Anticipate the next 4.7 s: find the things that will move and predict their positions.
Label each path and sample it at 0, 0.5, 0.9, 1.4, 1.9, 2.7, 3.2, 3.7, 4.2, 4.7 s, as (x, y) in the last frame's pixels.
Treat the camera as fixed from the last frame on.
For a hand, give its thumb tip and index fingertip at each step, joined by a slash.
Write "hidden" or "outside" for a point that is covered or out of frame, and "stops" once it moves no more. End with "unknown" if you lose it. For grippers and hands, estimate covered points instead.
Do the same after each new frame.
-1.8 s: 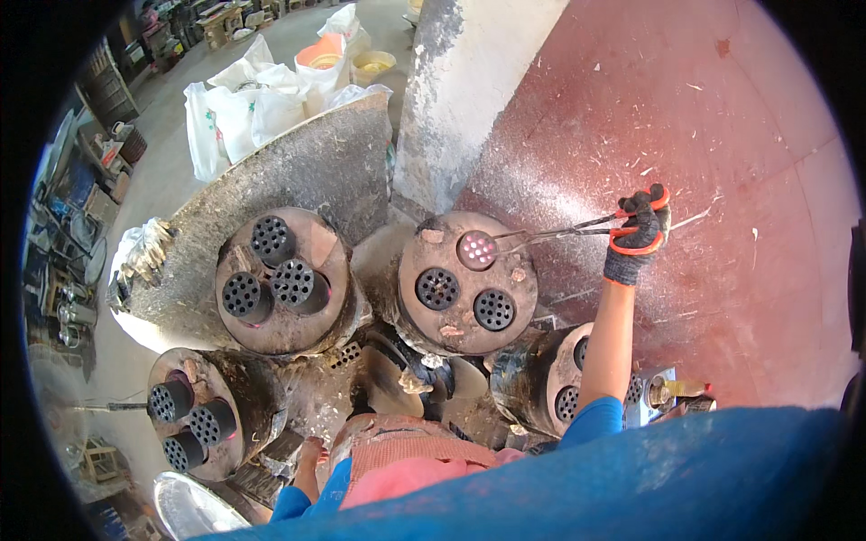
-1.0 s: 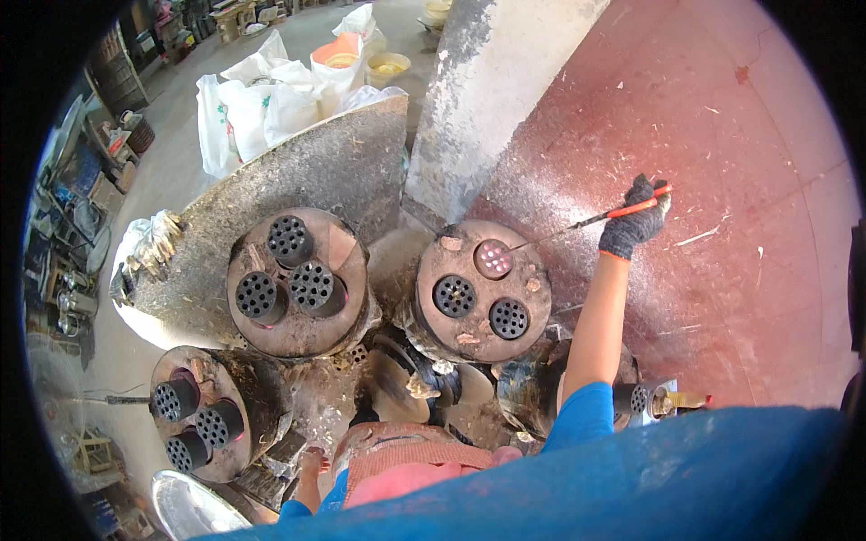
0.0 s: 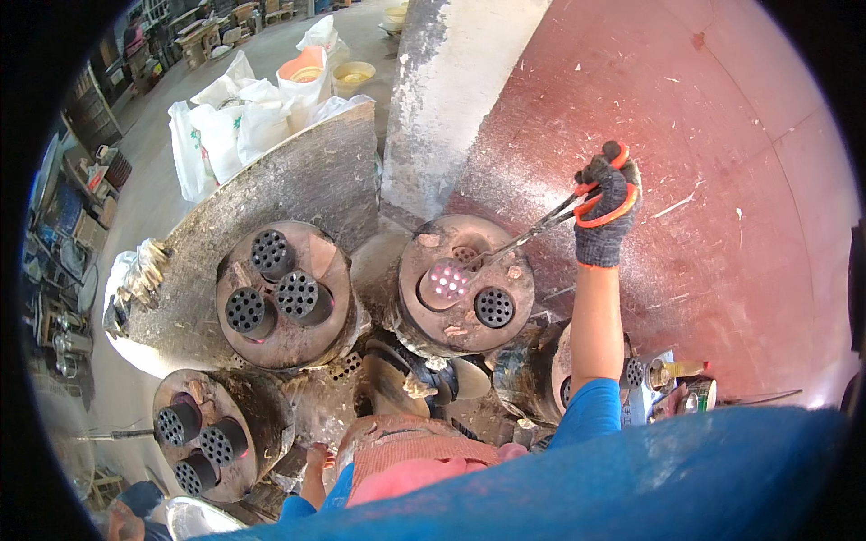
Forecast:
metal tongs with orange handles: (539, 227) (537, 225) (531, 222) (539, 218) (659, 475) outside outside outside (603, 462) (574, 286)
spent tan honeycomb briquette: (465, 256) (465, 256) (465, 256) (483, 254) (552, 395) outside outside hidden hidden hidden
left hand: (325, 446)/(329, 448) (321, 457)/(322, 457) (324, 474)/(325, 473) (339, 492)/(338, 491) (334, 434)/(334, 435) (398, 482)/(397, 482) (412, 490)/(407, 490) (347, 462)/(344, 468) (333, 496)/(336, 503) (349, 502)/(352, 507)
right hand: (608, 161)/(615, 145) (572, 187)/(578, 166) (546, 204)/(550, 173) (566, 176)/(569, 158) (691, 489)/(705, 469) outside outside outside (668, 466)/(686, 448) (680, 252)/(684, 230)

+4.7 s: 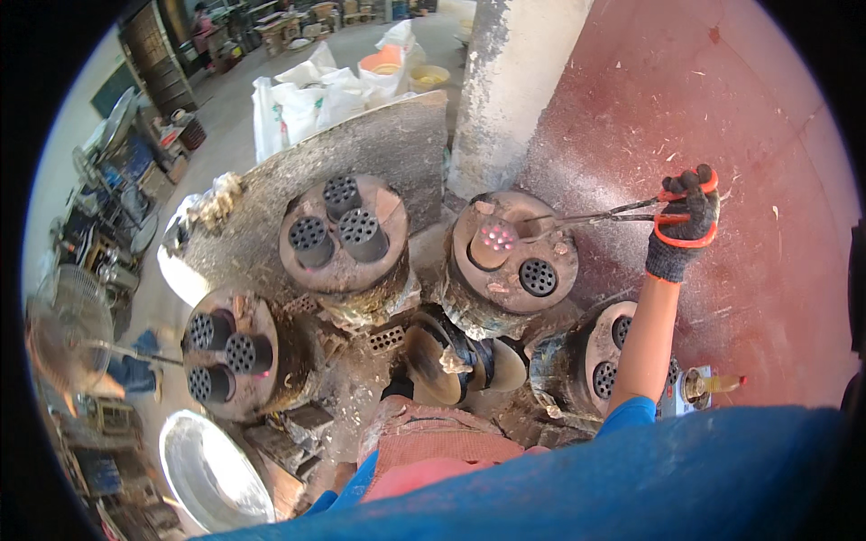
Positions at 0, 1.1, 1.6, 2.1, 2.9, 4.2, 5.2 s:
metal tongs with orange handles: (602, 216) (613, 165) (589, 171) (565, 187) (385, 138) (596, 169) (561, 179)
glowing pink honeycomb briquette: (492, 243) (542, 198) (527, 214) (520, 228) (419, 187) hidden hidden
black honeycomb briquette: (361, 233) (361, 233) (361, 233) (361, 233) (359, 233) (530, 221) (529, 232)
left hand: (356, 464)/(357, 470) (335, 433)/(331, 437) (336, 433)/(332, 437) (349, 450)/(348, 452) (372, 440)/(374, 443) (355, 404)/(353, 410) (339, 406)/(338, 413)
right hand: (693, 182)/(697, 169) (671, 152)/(683, 141) (628, 145)/(633, 136) (587, 156)/(594, 142) (459, 34)/(446, 29) (637, 135)/(643, 128) (588, 145)/(588, 127)

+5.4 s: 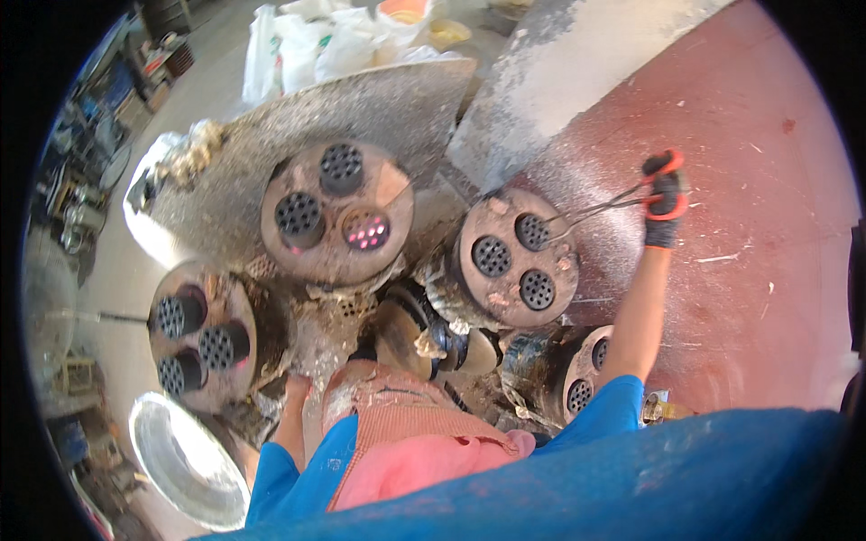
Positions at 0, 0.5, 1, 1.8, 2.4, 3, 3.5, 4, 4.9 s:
metal tongs with orange handles: (604, 207) (430, 432) (342, 503) (356, 497) (321, 455) (342, 470) (401, 524) outside (186, 379)
left hand: (308, 378)/(308, 386) (373, 416)/(394, 402) (339, 503)/(351, 510) (357, 502)/(371, 507) (319, 454)/(334, 470) (349, 448)/(368, 452) (397, 514)/(413, 509) (257, 477)/(275, 480) (251, 523)/(250, 521)
right hand: (663, 172)/(666, 154) (434, 435)/(424, 421) (462, 324)/(453, 313) (460, 329)/(461, 320) (442, 357)/(438, 344) (345, 496)/(351, 481) outside/(402, 533) outside/(478, 529) (131, 359)/(104, 323)

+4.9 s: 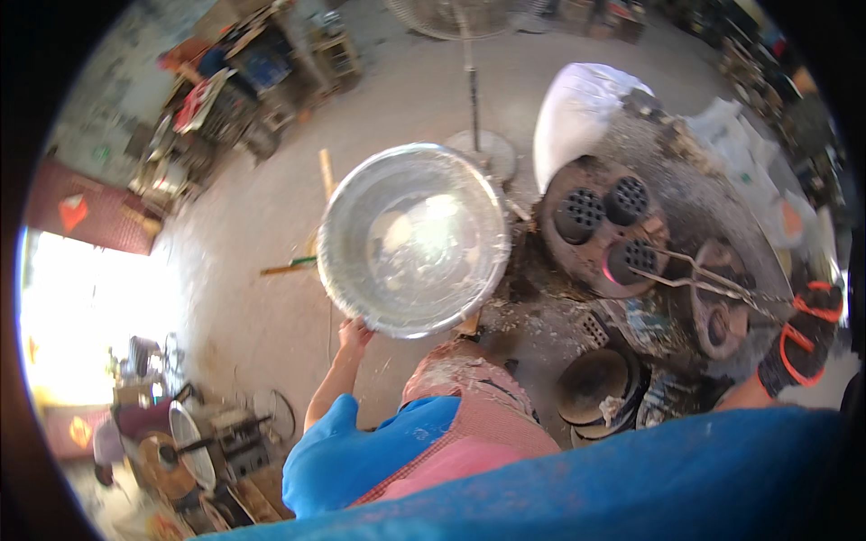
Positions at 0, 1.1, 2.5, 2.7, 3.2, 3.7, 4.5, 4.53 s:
metal tongs with orange handles: (737, 292) (730, 239) (731, 285) (716, 267) (736, 240) (738, 161) (757, 255) (746, 256)
black honeycomb briquette: (631, 261) (639, 257) (737, 308) stops
brightly glowing honeycomb briquette: hidden hidden (650, 252) (645, 247) (658, 233) (666, 177) stops
left hand: (361, 318)/(361, 315) (391, 360)/(391, 361) (416, 360)/(419, 361) (407, 362)/(410, 364) (404, 368)/(407, 374) (411, 371)/(416, 370) (405, 381)/(408, 377) (406, 381)/(409, 377)
right hand: (815, 307)/(824, 287) (797, 222)/(799, 194) (794, 312)/(808, 285) (767, 272)/(784, 257) (803, 219)/(812, 207) (808, 124)/(807, 111) (834, 253)/(836, 233) (821, 266)/(823, 244)

